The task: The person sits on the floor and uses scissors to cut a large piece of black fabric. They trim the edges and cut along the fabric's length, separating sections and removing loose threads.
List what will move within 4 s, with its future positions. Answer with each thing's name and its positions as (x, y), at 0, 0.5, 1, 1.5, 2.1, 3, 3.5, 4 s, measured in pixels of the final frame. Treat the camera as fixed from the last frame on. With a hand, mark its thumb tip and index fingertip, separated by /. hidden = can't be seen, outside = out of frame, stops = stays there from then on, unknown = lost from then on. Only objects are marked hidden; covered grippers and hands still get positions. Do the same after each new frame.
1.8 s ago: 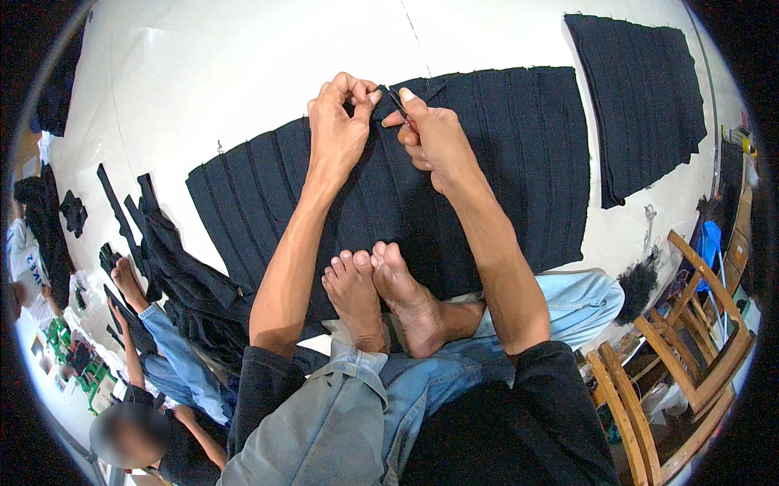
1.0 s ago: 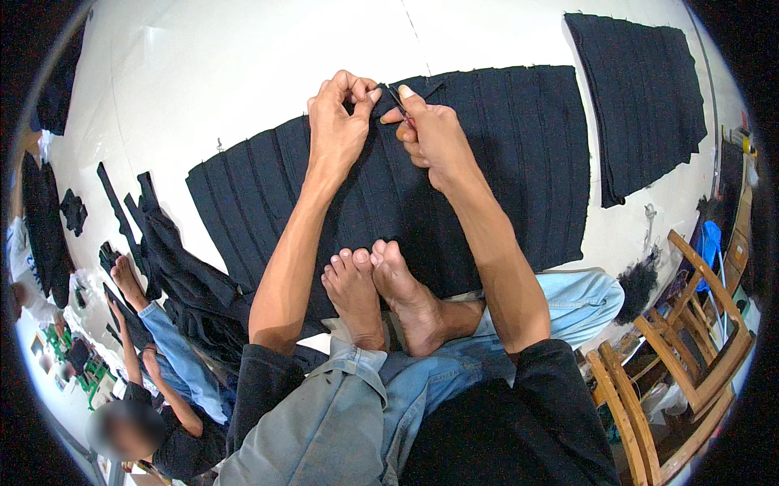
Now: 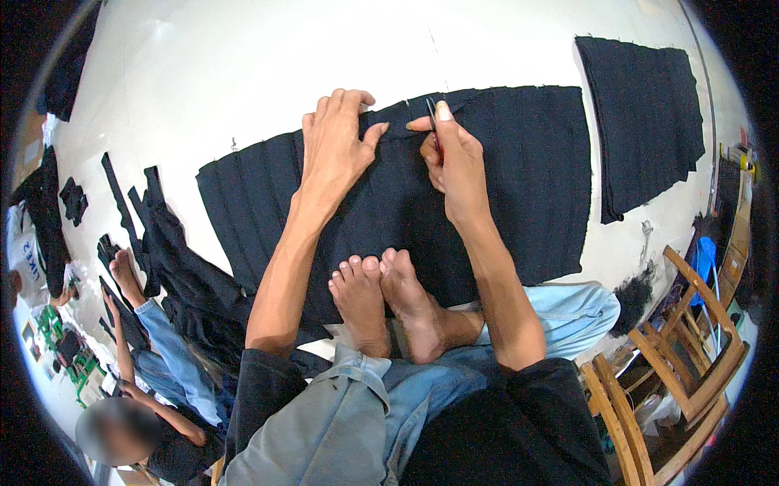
red-handled thread snips: (435, 126) (394, 141) (384, 141) (380, 138) (427, 139) (390, 136) (392, 136) (411, 124)
left hand: (377, 122)/(367, 102) (360, 125)/(353, 129) (357, 126)/(355, 127) (360, 125)/(357, 124) (373, 126)/(364, 110) (367, 114)/(361, 116) (367, 113)/(361, 117) (371, 123)/(361, 119)
right hand: (444, 107)/(411, 130) (388, 116)/(376, 150) (381, 116)/(369, 148) (376, 114)/(370, 145) (433, 113)/(400, 135) (390, 116)/(374, 144) (389, 114)/(374, 143) (410, 100)/(389, 125)

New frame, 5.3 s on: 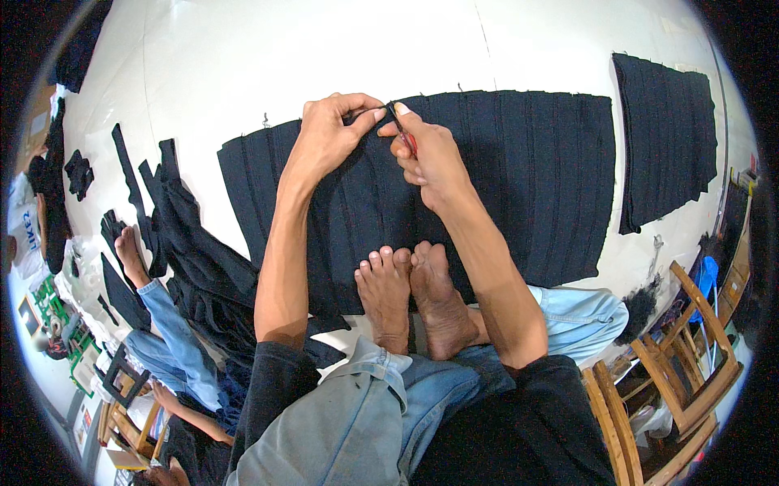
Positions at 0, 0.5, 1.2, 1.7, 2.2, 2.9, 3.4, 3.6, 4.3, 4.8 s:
red-handled thread snips: (405, 135) (439, 115) (401, 123) (394, 143) (393, 142) (392, 138) (386, 132) (401, 124) (395, 140) (392, 140)
left hand: (378, 115)/(375, 110) (384, 138)/(386, 129) (371, 136)/(361, 132) (362, 123)/(358, 123) (362, 121)/(358, 123) (362, 119)/(360, 121) (367, 124)/(366, 121) (363, 118)/(362, 115) stops
right hand: (401, 107)/(384, 136) (433, 87)/(408, 112) (398, 110)/(390, 137) (388, 120)/(378, 154) (383, 115)/(375, 151) (381, 112)/(372, 146) (383, 113)/(379, 146) (396, 102)/(375, 129) (389, 116)/(379, 149) (386, 117)/(377, 150)

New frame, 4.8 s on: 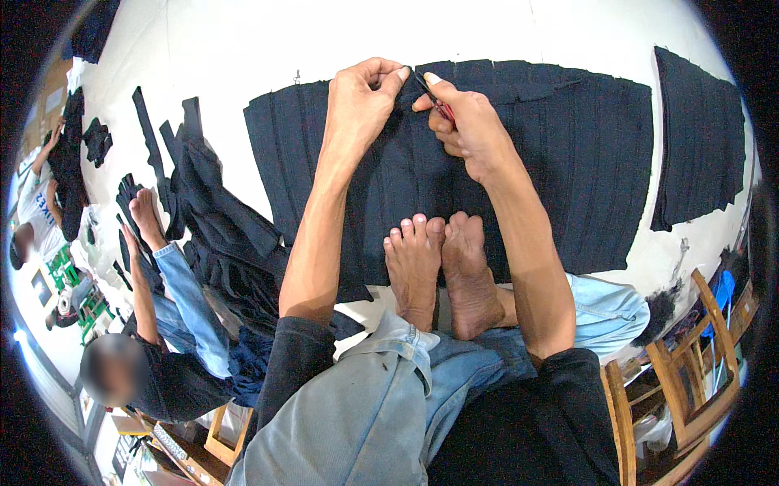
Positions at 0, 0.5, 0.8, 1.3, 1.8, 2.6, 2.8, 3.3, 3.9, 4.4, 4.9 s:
red-handled thread snips: (437, 102) (431, 98) (442, 93) (434, 104) (429, 100) (522, 132) (532, 121) (570, 121) (486, 116) (464, 100) (464, 100)
large black pleated fabric panel: (447, 171) (447, 170) (448, 170) (448, 170) (447, 171) (451, 172) (454, 170) (493, 179) (486, 176) (478, 167) (476, 168)
left hand: (406, 72)/(402, 74) (404, 73)/(399, 78) (398, 73)/(398, 76) (400, 72)/(398, 75) (401, 73)/(400, 78) (371, 94)/(349, 65) (341, 125)/(307, 95) (389, 128)/(352, 98) (447, 79)/(446, 70) (434, 67)/(432, 65) (432, 67)/(431, 64)
right hand: (432, 78)/(419, 111) (423, 73)/(412, 101) (433, 69)/(417, 100) (427, 75)/(414, 112) (421, 77)/(419, 110) (503, 116)/(515, 113) (520, 111)/(531, 101) (555, 112)/(570, 98) (489, 106)/(466, 124) (465, 77)/(444, 102) (465, 76)/(444, 101)

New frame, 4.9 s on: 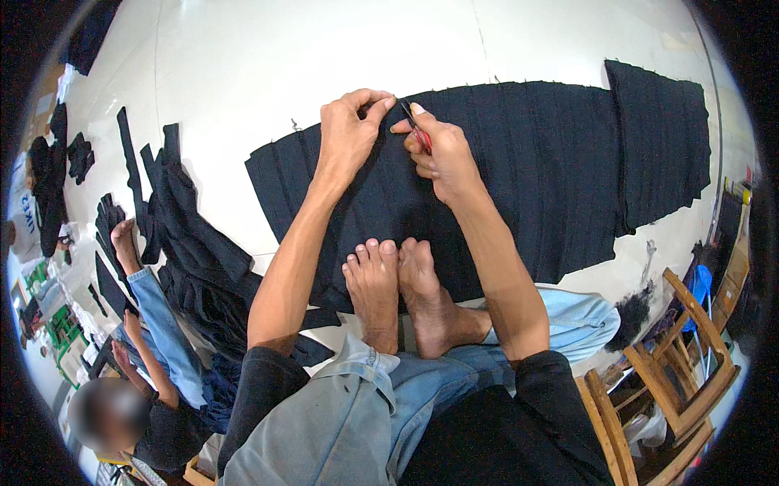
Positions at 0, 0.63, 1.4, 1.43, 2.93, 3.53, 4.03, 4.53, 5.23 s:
red-handled thread snips: (416, 130) (418, 119) (414, 134) (413, 134) (404, 137) stops
left hand: (387, 101)/(387, 98) (394, 118)/(394, 111) (380, 114)/(370, 111) (381, 115)/(371, 111) (375, 116)/(370, 113) (378, 118)/(372, 113) (372, 114)/(368, 114) stops
right hand: (416, 107)/(398, 132) (419, 97)/(406, 122) (409, 108)/(396, 139) (409, 109)/(395, 139) (400, 115)/(389, 145) (395, 112)/(389, 142) (401, 120)/(391, 151) (395, 114)/(389, 146) (393, 118)/(392, 147)

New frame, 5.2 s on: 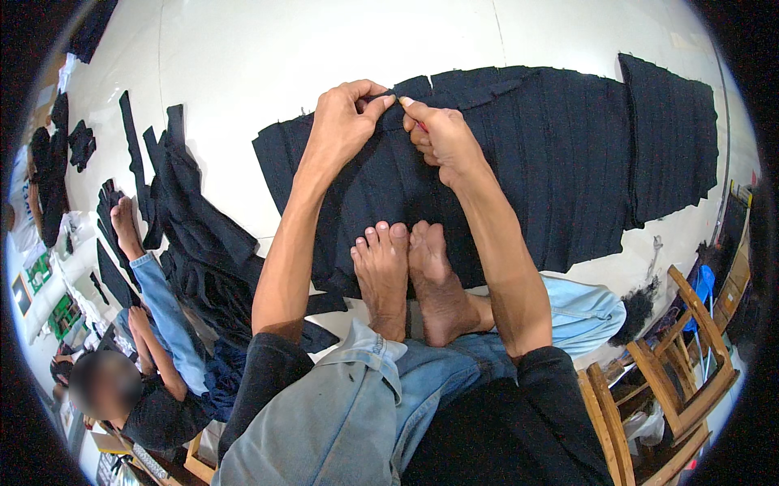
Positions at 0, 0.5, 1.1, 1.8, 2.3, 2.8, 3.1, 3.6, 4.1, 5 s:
red-handled thread snips: (416, 122) (421, 123) (415, 122) (416, 124) (419, 121) (505, 149) (549, 143) (471, 76) (467, 122) (463, 113)
large black pleated fabric panel: (439, 182) (441, 182) (439, 183) (439, 183) (439, 182) (454, 181) (482, 183) (490, 187) (482, 176) (482, 175)
left hand: (389, 97)/(383, 99) (385, 96)/(380, 98) (386, 99)/(381, 99) (387, 103)/(380, 101) (388, 104)/(381, 104) (350, 156)/(331, 120) (401, 137)/(382, 96) (429, 122)/(435, 95) (439, 92)/(432, 85) (433, 90)/(431, 89)
right hand: (408, 98)/(406, 128) (416, 98)/(406, 132) (408, 99)/(403, 129) (412, 105)/(410, 134) (413, 101)/(411, 131) (496, 143)/(505, 129) (540, 137)/(550, 120) (456, 79)/(466, 70) (472, 98)/(443, 116) (464, 86)/(440, 111)

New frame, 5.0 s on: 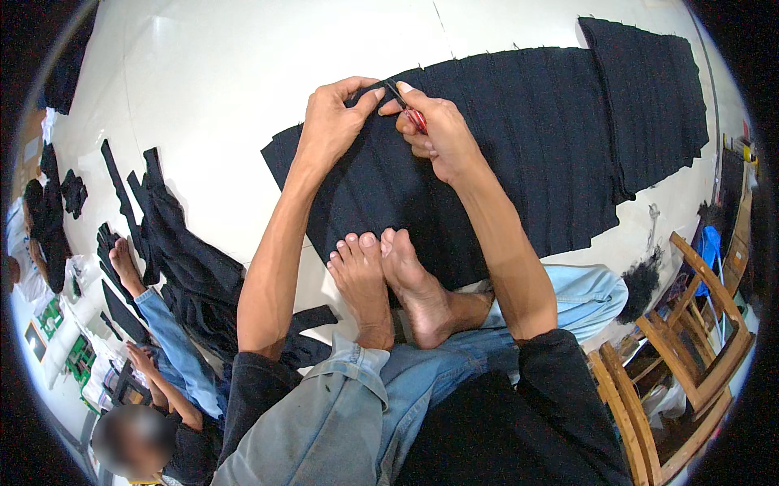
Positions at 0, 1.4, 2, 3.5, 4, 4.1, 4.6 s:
red-handled thread snips: (410, 112) (405, 119) (396, 117) (383, 134) (362, 132) stops
left hand: (378, 94)/(378, 92) (371, 100)/(358, 98) (371, 99)/(361, 101) (338, 121)/(333, 120) stops
right hand: (405, 84)/(387, 114) (399, 93)/(383, 121) (386, 92)/(376, 121) (374, 109)/(357, 141) (354, 108)/(343, 140) (353, 108)/(342, 140) (347, 109)/(348, 138)

